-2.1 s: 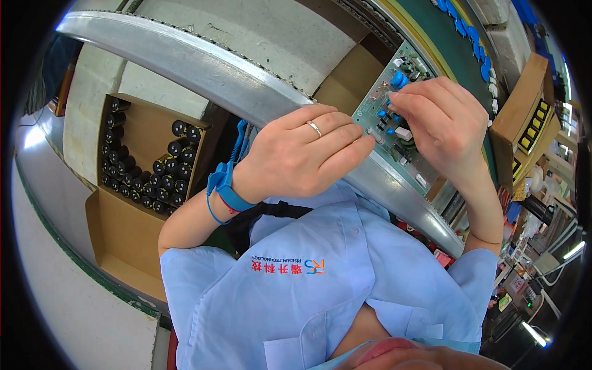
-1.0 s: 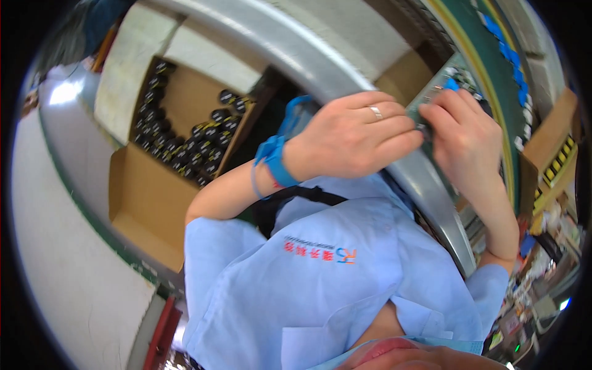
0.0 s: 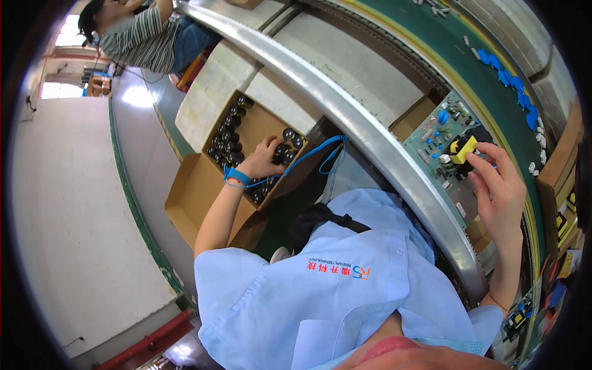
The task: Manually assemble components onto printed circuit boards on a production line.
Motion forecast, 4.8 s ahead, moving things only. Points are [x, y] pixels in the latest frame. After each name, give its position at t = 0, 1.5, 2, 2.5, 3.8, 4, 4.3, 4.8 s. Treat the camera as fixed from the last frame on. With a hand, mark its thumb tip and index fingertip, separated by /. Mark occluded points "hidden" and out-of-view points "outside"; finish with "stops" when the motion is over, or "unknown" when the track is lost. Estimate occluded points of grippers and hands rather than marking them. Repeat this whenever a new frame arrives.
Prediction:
black cylindrical capacitor: hidden hidden [317, 124] [492, 219] [484, 180] stops
black cylindrical capacitor: hidden hidden [286, 132] [439, 228] [443, 220] [449, 215] [486, 225] [493, 202]
black cylindrical capacitor: hidden hidden [310, 152] [423, 254] [409, 243] [419, 240] [428, 253] [438, 231]
black cylindrical capacitor: hidden hidden [298, 182] [411, 265] [395, 253] [406, 251] [412, 259] [416, 249]
left hand: [283, 169]/[284, 140] [284, 152]/[282, 135] [288, 150]/[291, 113] [429, 248]/[444, 215] [440, 205]/[445, 211] [445, 204]/[453, 200] [453, 224]/[455, 231] [447, 208]/[448, 227]
right hand: [476, 173]/[475, 156] [501, 174]/[493, 154] [485, 197]/[485, 165] [482, 237]/[498, 201] [483, 196]/[495, 172] [483, 211]/[499, 179] [483, 237]/[487, 218] [487, 214]/[503, 195]

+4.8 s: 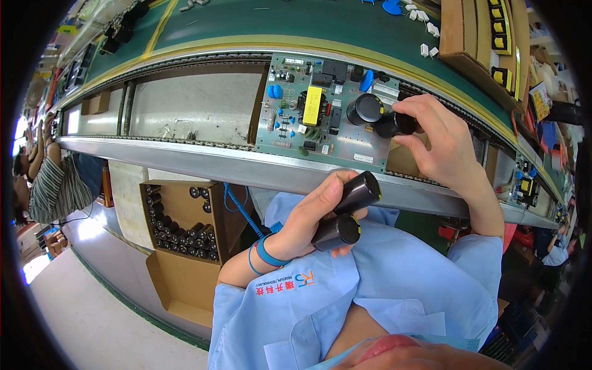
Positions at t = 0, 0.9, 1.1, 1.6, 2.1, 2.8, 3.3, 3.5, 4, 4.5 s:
green circuit board: [326, 111] [326, 111] [326, 111] [326, 111] [326, 111] [326, 111] [326, 111] [327, 110] [426, 140] [481, 156]
black cylindrical capacitor: [365, 109] [365, 109] [365, 109] [365, 109] [365, 109] [365, 109] [365, 109] [365, 109] [451, 145] hidden
black cylindrical capacitor: [395, 123] [394, 116] [394, 116] [394, 116] [394, 116] [394, 116] [394, 116] [394, 116] [471, 154] hidden
black cylindrical capacitor: [356, 192] [382, 147] [364, 142] [360, 139] [362, 139] [362, 139] [362, 139] [362, 139] [448, 166] hidden
black cylindrical capacitor: [336, 232] [346, 227] [349, 226] [350, 213] [399, 174] [394, 152] [393, 153] [392, 147] [468, 174] hidden
left hand: [334, 177]/[364, 182] [351, 204]/[385, 203] [366, 250]/[388, 197] [328, 197]/[369, 176] [345, 220]/[337, 156] [275, 148]/[253, 117] [277, 148]/[255, 117] [266, 143]/[253, 115] [350, 158]/[365, 119] [95, 112]/[87, 114]
right hand: [401, 136]/[400, 108] [391, 173]/[379, 155] [384, 161]/[367, 142] [379, 159]/[359, 137] [412, 196]/[401, 170] [407, 163]/[398, 145] [399, 166]/[391, 144] [397, 171]/[395, 138] [373, 194]/[357, 171] [441, 170]/[433, 160]

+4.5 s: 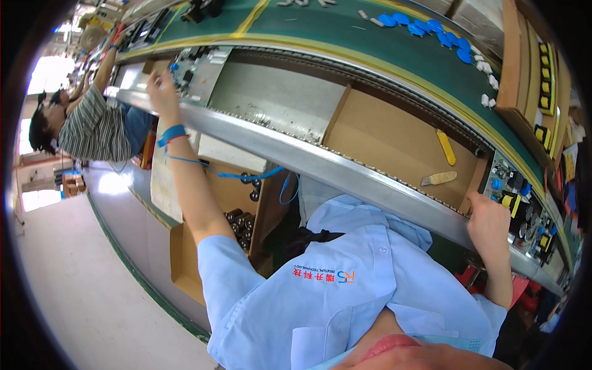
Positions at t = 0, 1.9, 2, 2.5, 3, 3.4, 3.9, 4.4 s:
green circuit board: [512, 203] [541, 227] stops
green circuit board: [196, 74] [405, 139] stops
blue disc varistor: hidden [387, 15] [391, 17] [424, 91] [428, 116] [429, 117] [430, 118] [437, 118]
small white connector: hidden hidden hidden [482, 106] [490, 117] [489, 115] stops
left hand: [166, 71]/[156, 71] [394, 22]/[377, 8] [394, 18]/[385, 6] [422, 89]/[409, 90] [427, 121]/[406, 114] [428, 117]/[406, 112] [432, 118]/[409, 109] [437, 119]/[411, 104]
right hand: [477, 209]/[472, 199] [486, 115]/[482, 97] [487, 112]/[483, 99] [478, 107]/[486, 101] [485, 119]/[495, 113] [484, 121]/[495, 123] [485, 123]/[494, 123] [491, 118]/[494, 109]

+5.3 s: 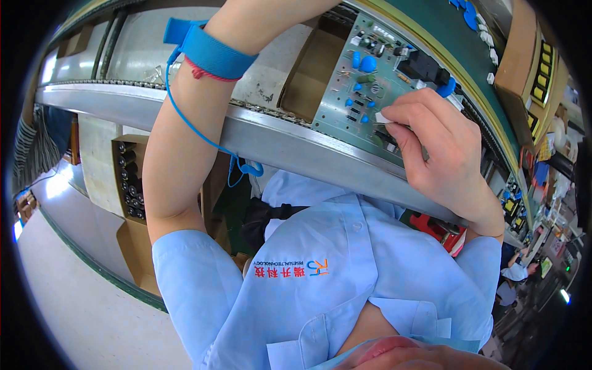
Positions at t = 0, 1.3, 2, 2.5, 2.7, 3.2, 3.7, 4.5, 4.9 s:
left hand: outside outside outside [106, 113]/[103, 115] [124, 164]/[115, 168] [136, 173]/[117, 184] [159, 180]/[144, 180] [177, 170]/[160, 161] [180, 163]/[162, 161]
right hand: [400, 126]/[393, 117] [396, 126]/[395, 121] [402, 121]/[391, 110] [459, 104]/[450, 87] [460, 104]/[454, 88] [462, 124]/[463, 105] [464, 127]/[466, 111] [465, 128]/[465, 113] [461, 124]/[462, 109]

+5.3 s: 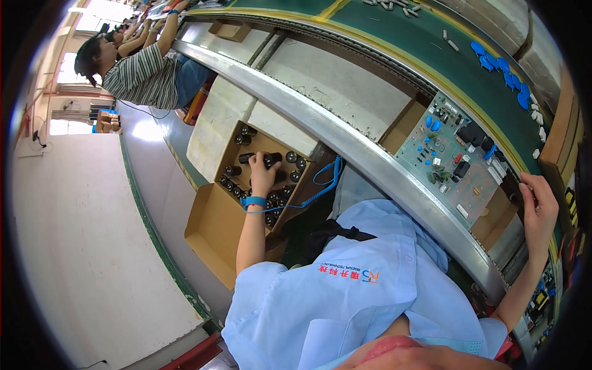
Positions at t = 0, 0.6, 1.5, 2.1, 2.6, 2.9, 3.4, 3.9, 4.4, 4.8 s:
black cylindrical capacitor: hidden [423, 209] [484, 173] stops
black cylindrical capacitor: hidden [401, 212] [430, 222] [452, 218] [503, 192] [498, 192] [500, 185] stops
black cylindrical capacitor: hidden [400, 241] [404, 246] [419, 247] [439, 240] [439, 231] [450, 241] [469, 193] stops
black cylindrical capacitor: hidden [377, 255] [371, 259] [385, 258] [399, 259] [398, 253] [411, 270] [412, 250] [422, 235] [458, 245]
left hand: [278, 163]/[266, 153] [385, 228]/[401, 191] [418, 213]/[433, 211] [438, 209]/[451, 209] [443, 227]/[449, 230] [435, 211]/[446, 223] [448, 238]/[459, 219] [420, 274]/[452, 231] [426, 217]/[449, 205] [430, 250]/[452, 196]
right hand: [524, 187]/[524, 178] [430, 231]/[433, 205] [482, 189]/[493, 167] [467, 230]/[488, 188] [502, 208]/[509, 186] [494, 208]/[504, 185] [444, 263]/[458, 222] [475, 213]/[476, 193] [469, 216]/[478, 186] [458, 257]/[465, 232]

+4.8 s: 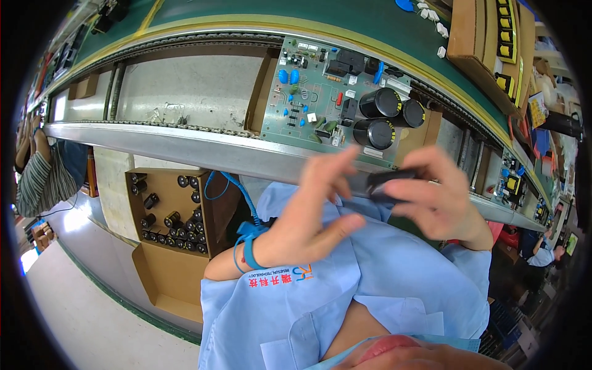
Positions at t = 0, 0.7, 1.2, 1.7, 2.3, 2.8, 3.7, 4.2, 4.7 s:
green circuit board: [333, 97] [333, 97] [340, 104] [387, 116] stops
black cylindrical capacitor: [380, 103] [380, 103] [381, 105] [426, 124] stops
black cylindrical capacitor: [408, 113] [408, 113] [418, 115] [452, 132] stops
black cylindrical capacitor: [374, 134] [374, 134] [377, 136] [422, 151] stops
black cylindrical capacitor: [392, 185] [403, 145] [405, 144] [445, 158] stops
blue disc varistor: [379, 71] [379, 71] [380, 74] [428, 94] stops
small white connector: [312, 117] [312, 117] [313, 121] [373, 135] stops
yellow and black transformer: hidden hidden hidden [505, 53] [518, 63] [413, 108] [400, 115] [396, 116] [391, 119]
small gray resistor: hidden hidden hidden hidden hidden hidden hidden [337, 149] [314, 114]
left hand: [356, 220]/[352, 150] [282, 140]/[257, 104] [283, 143]/[259, 102] [337, 158]/[326, 108] outside outside [337, 55]/[338, 48] [331, 155]/[326, 143] [311, 116]/[311, 111]
right hand: [395, 208]/[388, 183] [416, 162]/[413, 137] [494, 90]/[505, 74] [507, 55]/[517, 43] [516, 77]/[523, 56] [420, 127]/[418, 91] [411, 133]/[407, 97] [398, 134]/[396, 98] [390, 140]/[391, 106]

